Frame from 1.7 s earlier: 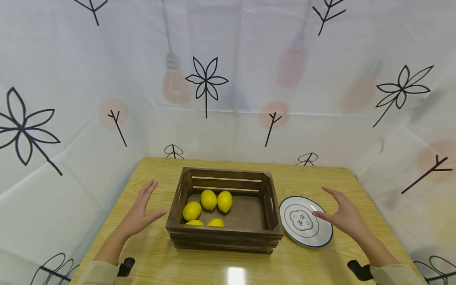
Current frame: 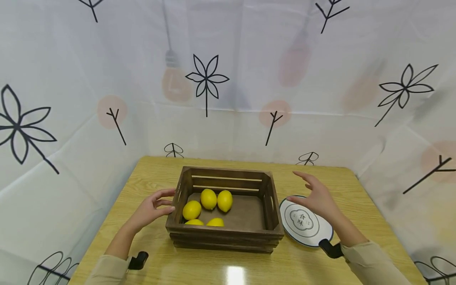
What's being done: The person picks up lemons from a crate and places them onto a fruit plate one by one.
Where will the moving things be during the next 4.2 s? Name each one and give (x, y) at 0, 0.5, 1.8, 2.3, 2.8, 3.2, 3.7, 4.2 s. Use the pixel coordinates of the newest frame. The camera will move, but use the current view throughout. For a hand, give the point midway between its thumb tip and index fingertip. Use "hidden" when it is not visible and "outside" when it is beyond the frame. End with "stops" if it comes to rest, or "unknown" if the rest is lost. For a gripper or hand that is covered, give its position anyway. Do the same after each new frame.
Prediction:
right hand: (297, 185) (287, 179) (263, 173) (251, 173) (244, 178) (236, 178) (229, 182) (223, 193)

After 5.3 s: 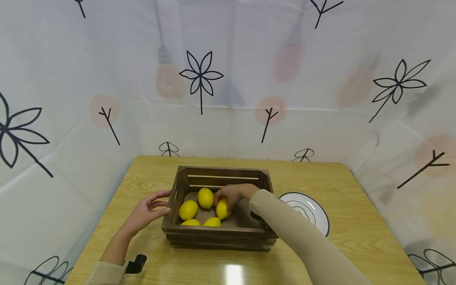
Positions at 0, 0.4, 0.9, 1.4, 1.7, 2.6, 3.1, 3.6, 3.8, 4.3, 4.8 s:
yellow lemon: (223, 208) (223, 207) (214, 201) (212, 191) (216, 182) (239, 174) (251, 174) (264, 173) (271, 172) (281, 171) (289, 172)
right hand: (228, 211) (226, 209) (217, 202) (215, 192) (220, 184) (243, 178) (256, 178) (270, 176) (276, 175) (287, 173) (296, 173)

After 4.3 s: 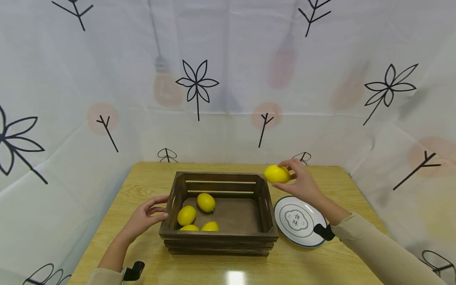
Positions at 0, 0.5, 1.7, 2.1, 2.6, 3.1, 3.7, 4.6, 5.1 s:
yellow lemon: (277, 175) (285, 175) (287, 199) (286, 205) stops
right hand: (283, 177) (292, 177) (293, 195) (292, 202) (291, 204) (294, 204) (297, 195) (289, 185) (279, 180)

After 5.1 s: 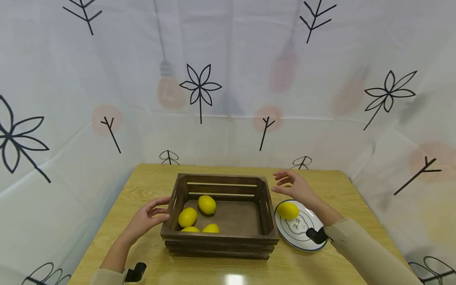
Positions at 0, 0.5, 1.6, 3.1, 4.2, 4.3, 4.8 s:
right hand: (280, 183) (269, 178) (240, 170) (215, 209) (217, 233) (219, 231) (220, 222)

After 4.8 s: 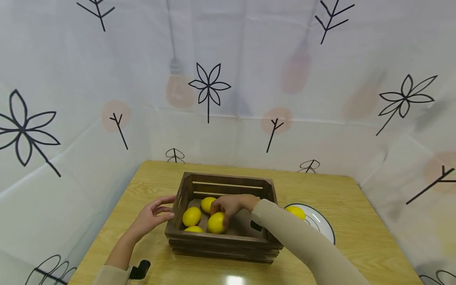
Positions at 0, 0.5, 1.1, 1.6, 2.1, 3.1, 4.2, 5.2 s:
yellow lemon: (217, 223) (210, 211) (219, 188) (231, 176) (246, 173) (279, 178) (303, 195) (311, 210)
right hand: (224, 223) (217, 211) (227, 188) (239, 177) (255, 174) (288, 180) (312, 196) (319, 210)

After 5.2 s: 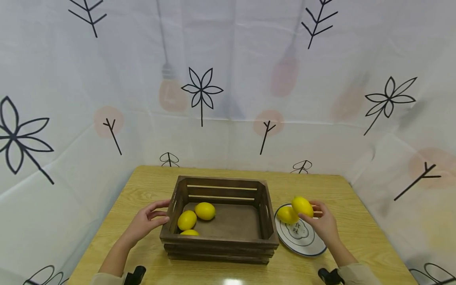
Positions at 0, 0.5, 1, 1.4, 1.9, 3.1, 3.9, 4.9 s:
right hand: (311, 209) (315, 211) (314, 215) (313, 215) (317, 211) (304, 193) (288, 179) (260, 166)

